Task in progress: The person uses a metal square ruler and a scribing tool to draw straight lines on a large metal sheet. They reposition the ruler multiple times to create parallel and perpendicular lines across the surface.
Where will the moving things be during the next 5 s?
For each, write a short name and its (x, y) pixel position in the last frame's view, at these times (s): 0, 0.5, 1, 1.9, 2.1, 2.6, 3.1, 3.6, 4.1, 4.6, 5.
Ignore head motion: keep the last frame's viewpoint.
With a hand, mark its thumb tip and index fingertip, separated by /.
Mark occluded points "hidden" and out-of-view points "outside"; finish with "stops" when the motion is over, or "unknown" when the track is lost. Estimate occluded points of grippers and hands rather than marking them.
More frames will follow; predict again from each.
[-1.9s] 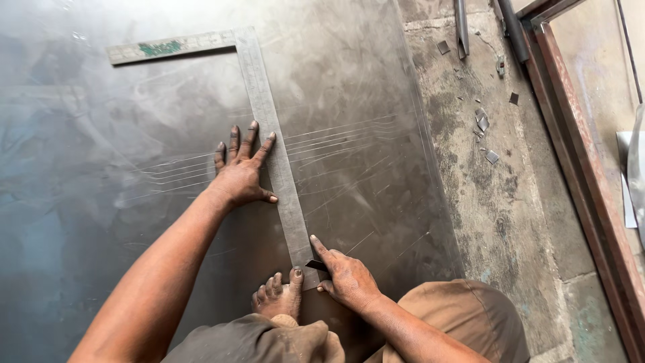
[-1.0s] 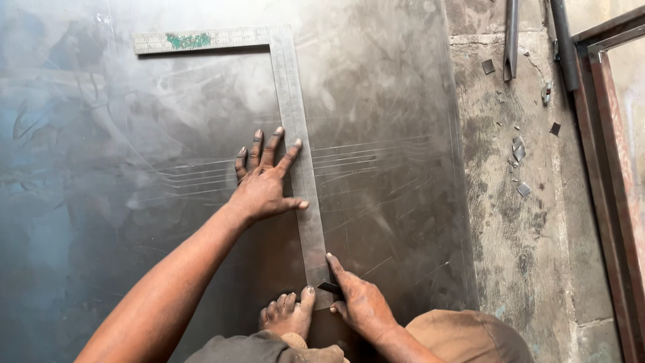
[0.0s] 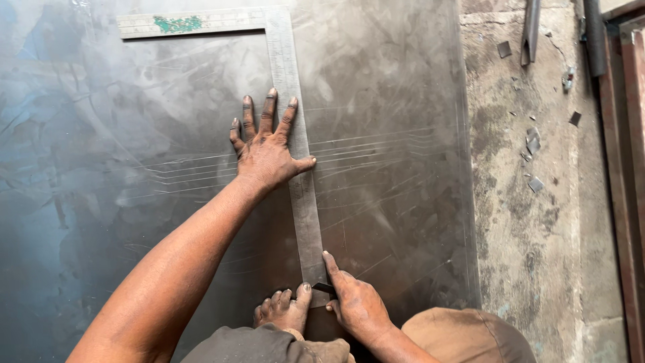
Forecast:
L-shaped metal square ruler: (285, 77) (283, 75) (281, 69) (258, 92) (258, 92) (259, 83) (257, 82) (258, 85) stops
small dark metal scribing tool: (324, 288) (323, 281) (321, 278) (306, 284) (309, 283) (311, 282) (311, 282) (310, 284) stops
left hand: (321, 166)/(301, 96) (322, 161)/(298, 87) (319, 158)/(296, 83) (301, 171)/(270, 100) (301, 168)/(270, 94) (295, 164)/(268, 100) (293, 168)/(269, 103) stops
right hand: (331, 305)/(329, 249) (329, 300)/(328, 244) (327, 296)/(325, 241) (306, 313)/(301, 253) (310, 312)/(305, 253) (312, 308)/(306, 251) (312, 311)/(307, 251) (312, 311)/(307, 252) stops

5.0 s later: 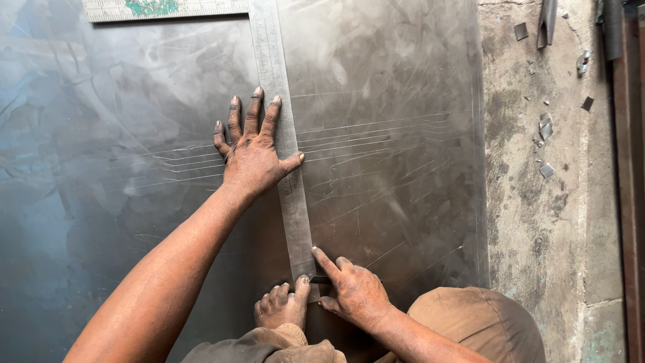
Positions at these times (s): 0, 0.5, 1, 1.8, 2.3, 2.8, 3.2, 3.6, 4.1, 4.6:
L-shaped metal square ruler: (273, 71) (273, 71) (272, 74) (274, 72) (269, 71) (271, 82) (265, 93) (263, 89) (272, 143) (283, 154)
small dark metal scribing tool: (321, 279) (320, 281) (339, 200) (288, 65) (301, 172) (332, 208) (356, 238) (369, 239) (354, 257) (303, 274)
left hand: (308, 162)/(282, 93) (304, 163)/(280, 98) (297, 146)/(278, 97) (295, 141)/(278, 103) (281, 127)/(276, 93) (297, 136)/(279, 85) (299, 227)/(248, 167) (202, 232)/(179, 212) (251, 293)/(222, 266) (253, 239)/(254, 236)
right hand: (323, 306)/(316, 247) (326, 305)/(317, 249) (342, 210)/(341, 195) (294, 84)/(287, 45) (311, 201)/(306, 162) (325, 284)/(320, 249) (358, 264)/(362, 234) (372, 267)/(374, 236) (351, 275)/(347, 256) (303, 293)/(282, 264)

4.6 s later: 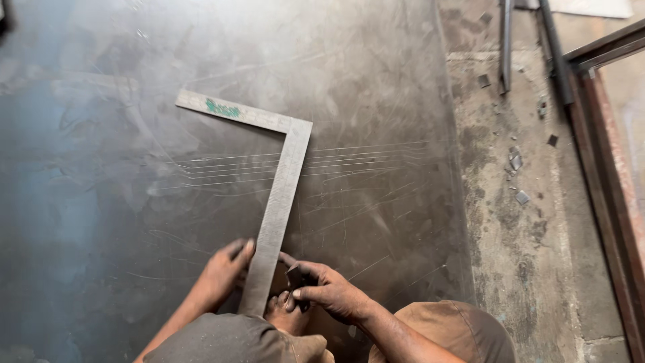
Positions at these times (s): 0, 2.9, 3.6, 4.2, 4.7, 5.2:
L-shaped metal square ruler: (287, 173) (222, 85) (218, 54) (307, 233) (302, 215) (299, 205)
small dark metal scribing tool: (295, 276) hidden (347, 14) (339, 8) stops
left hand: (254, 245)/(256, 247) (222, 107)/(195, 94) (235, 65)/(201, 74) (334, 255)/(293, 253) (322, 241)/(290, 225) (320, 229)/(288, 214)

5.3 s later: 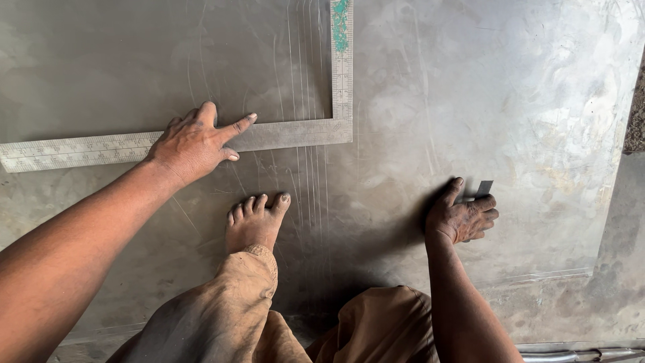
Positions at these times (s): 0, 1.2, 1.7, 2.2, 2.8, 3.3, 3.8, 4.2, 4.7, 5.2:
L-shaped metal square ruler: (269, 136) (273, 136) (271, 136) (268, 136) (267, 136) (288, 132) (291, 133) stops
small dark metal scribing tool: (483, 190) (358, 155) (354, 153) (358, 151) (348, 175) (375, 151) (378, 157) (378, 158) (376, 152) (371, 152)
left hand: (239, 160)/(257, 123) (244, 157)/(264, 120) (242, 158)/(262, 121) (241, 157)/(261, 120) (238, 158)/(257, 120) (256, 156)/(275, 119) stops
right hand: (457, 171)/(494, 194) (357, 170)/(366, 142) (351, 172)/(365, 141) (357, 167)/(360, 136) (352, 198)/(357, 168) (373, 169)/(382, 140) (375, 172)/(383, 144) (376, 173)/(384, 145) (376, 168)/(379, 139) (372, 173)/(381, 141)

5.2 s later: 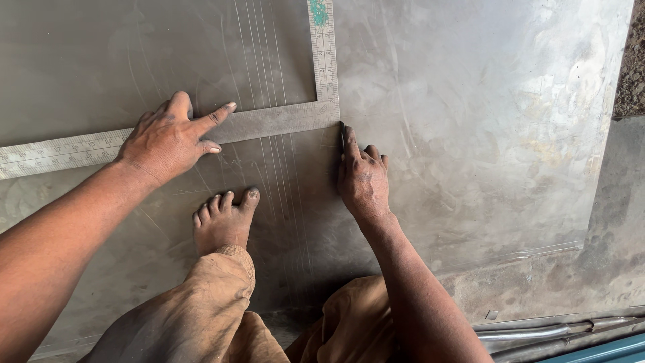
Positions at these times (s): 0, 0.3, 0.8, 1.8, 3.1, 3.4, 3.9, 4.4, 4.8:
L-shaped metal square ruler: (254, 124) (254, 124) (249, 123) (235, 186) (249, 190) (248, 191) (244, 190) stops
small dark metal scribing tool: (343, 135) (344, 135) (343, 158) (325, 195) (337, 198) (336, 198) (334, 196) stops
left hand: (220, 152)/(237, 110) (219, 152)/(236, 112) (222, 150)/(240, 106) (201, 211)/(218, 172) (214, 215)/(231, 178) (214, 215)/(230, 178) (211, 213)/(227, 177) (211, 211)/(227, 176) (206, 211)/(222, 175)
right hand: (345, 158)/(352, 122) (344, 158)/(353, 123) (346, 180)/(351, 150) (328, 212)/(331, 187) (339, 212)/(340, 189) (338, 211)/(338, 189) (336, 212)/(337, 187) stops

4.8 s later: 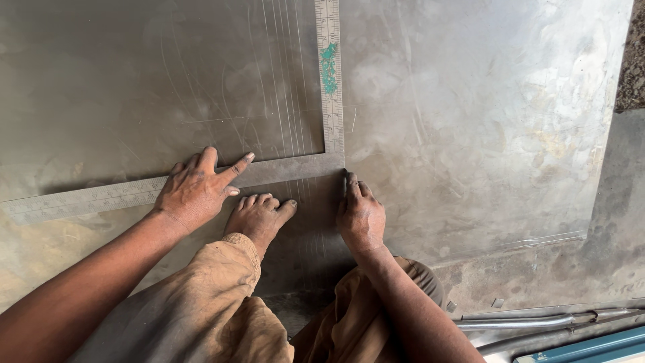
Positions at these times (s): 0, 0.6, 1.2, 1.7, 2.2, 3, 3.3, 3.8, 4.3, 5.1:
L-shaped metal square ruler: (265, 172) (275, 167) (279, 167) (285, 167) (286, 168) (287, 166) (282, 179) (284, 187) (286, 187) (291, 187)
small dark metal scribing tool: (347, 182) (365, 182) (363, 178) (368, 179) (369, 179) (359, 190) (364, 185) (364, 190) (366, 190) (368, 135)
left hand: (232, 194)/(247, 161) (244, 189)/(259, 157) (249, 189)/(263, 157) (253, 191)/(271, 156) (251, 190)/(270, 157) (251, 190)/(271, 152) (247, 204)/(267, 164) (237, 199)/(267, 174) stops
right hand: (348, 201)/(352, 175) (364, 194)/(367, 173) (365, 189)/(367, 170) (370, 191)/(371, 170) (370, 191)/(371, 169) (363, 205)/(364, 183) (367, 203)/(368, 181) (368, 204)/(367, 185) (371, 203)/(369, 185) (371, 139)/(371, 134)

